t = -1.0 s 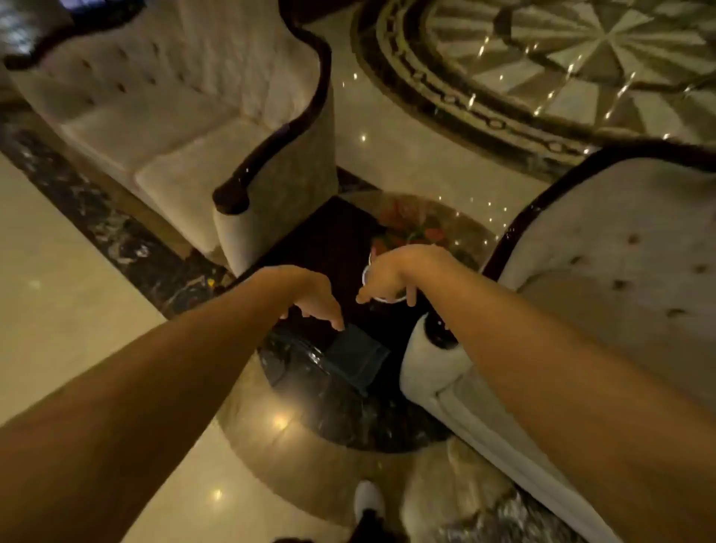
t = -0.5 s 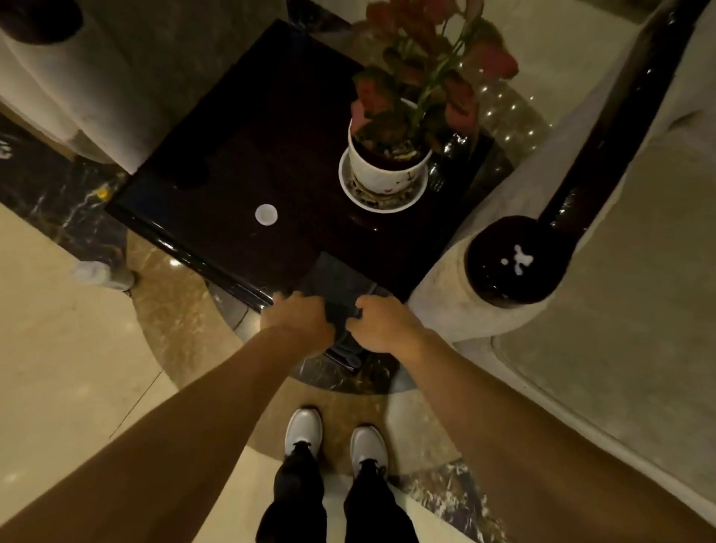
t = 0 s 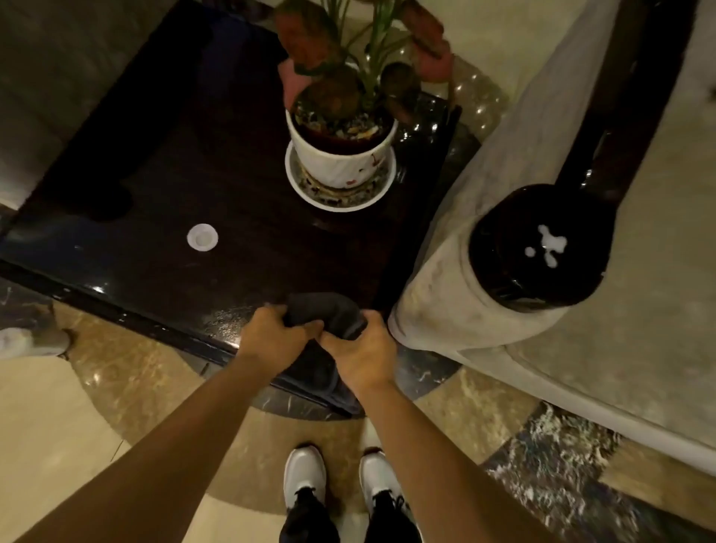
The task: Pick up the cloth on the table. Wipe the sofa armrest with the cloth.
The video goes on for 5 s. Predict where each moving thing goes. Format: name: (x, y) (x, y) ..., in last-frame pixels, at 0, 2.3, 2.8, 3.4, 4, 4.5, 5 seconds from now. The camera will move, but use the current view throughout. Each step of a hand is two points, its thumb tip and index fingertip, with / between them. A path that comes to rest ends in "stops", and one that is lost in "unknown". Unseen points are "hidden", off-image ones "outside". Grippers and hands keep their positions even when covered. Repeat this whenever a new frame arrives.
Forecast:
dark gray cloth: (320, 341) (593, 224) (591, 227) (588, 231) (693, 22) outside outside
left hand: (315, 325)/(305, 317) (505, 325)/(467, 232) unknown
right hand: (318, 335)/(347, 313) (527, 223)/(509, 175) unknown

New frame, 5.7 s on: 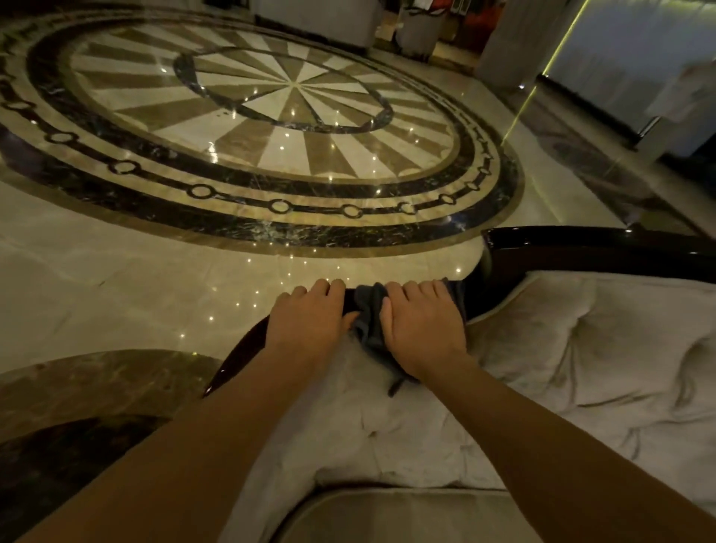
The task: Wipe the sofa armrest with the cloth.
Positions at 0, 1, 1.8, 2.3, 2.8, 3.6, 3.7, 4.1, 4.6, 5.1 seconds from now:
dark gray cloth: (397, 325) (501, 261) (710, 282) outside outside outside outside outside outside outside
left hand: (356, 305)/(339, 289) (365, 312)/(336, 298) (688, 241)/(652, 243) outside/(689, 245) outside outside outside outside outside outside
right hand: (389, 297)/(395, 296) (515, 218)/(520, 226) outside outside outside outside outside outside outside outside

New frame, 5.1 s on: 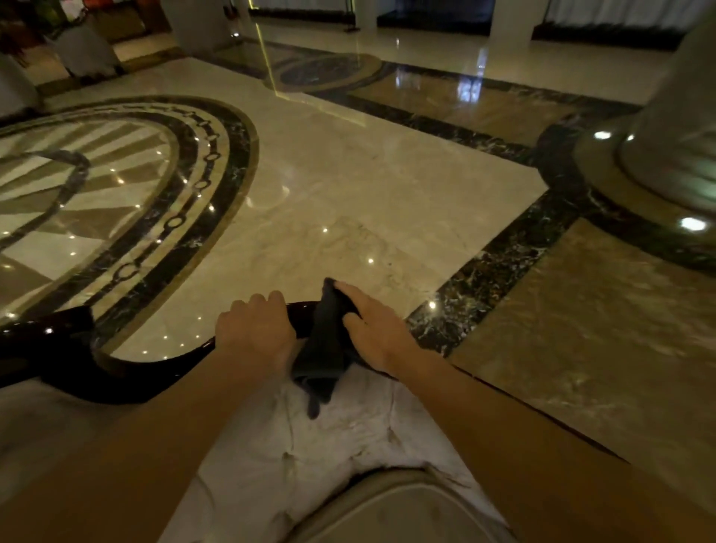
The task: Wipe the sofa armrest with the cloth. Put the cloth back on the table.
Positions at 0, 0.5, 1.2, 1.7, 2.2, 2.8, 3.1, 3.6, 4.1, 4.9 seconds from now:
dark gray cloth: (324, 345) (415, 384) outside outside outside outside outside outside hidden hidden
left hand: (294, 327)/(278, 314) (377, 323)/(364, 316) (624, 453)/(577, 439) outside outside outside outside outside unknown
right hand: (339, 313)/(336, 278) (403, 363)/(415, 329) outside/(696, 496) outside outside outside outside outside unknown

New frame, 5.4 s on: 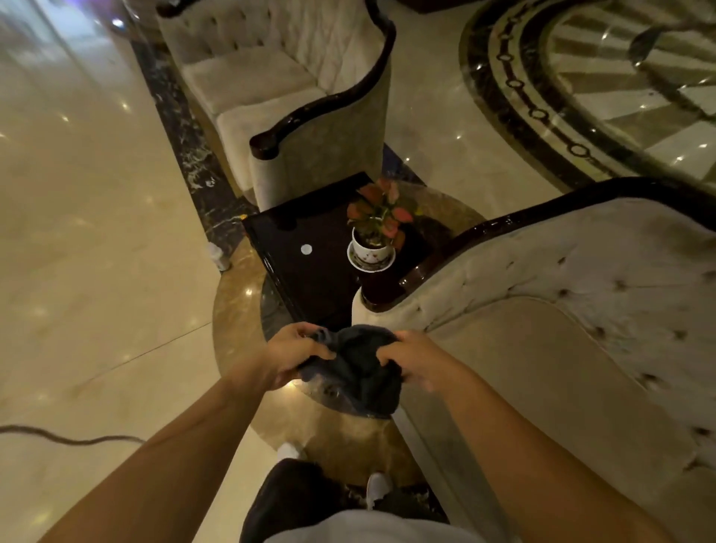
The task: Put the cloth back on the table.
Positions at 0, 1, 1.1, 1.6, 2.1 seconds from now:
dark gray cloth: (356, 367) (305, 283) (307, 291) (318, 290) (318, 297)
left hand: (334, 358)/(333, 337) (289, 290)/(298, 272) (286, 297)/(296, 293) (305, 281)/(308, 274) (306, 314)/(315, 292)
right hand: (378, 360)/(370, 350) (314, 295)/(322, 281) (314, 301)/(316, 301) (328, 297)/(340, 280) (303, 319)/(325, 293)

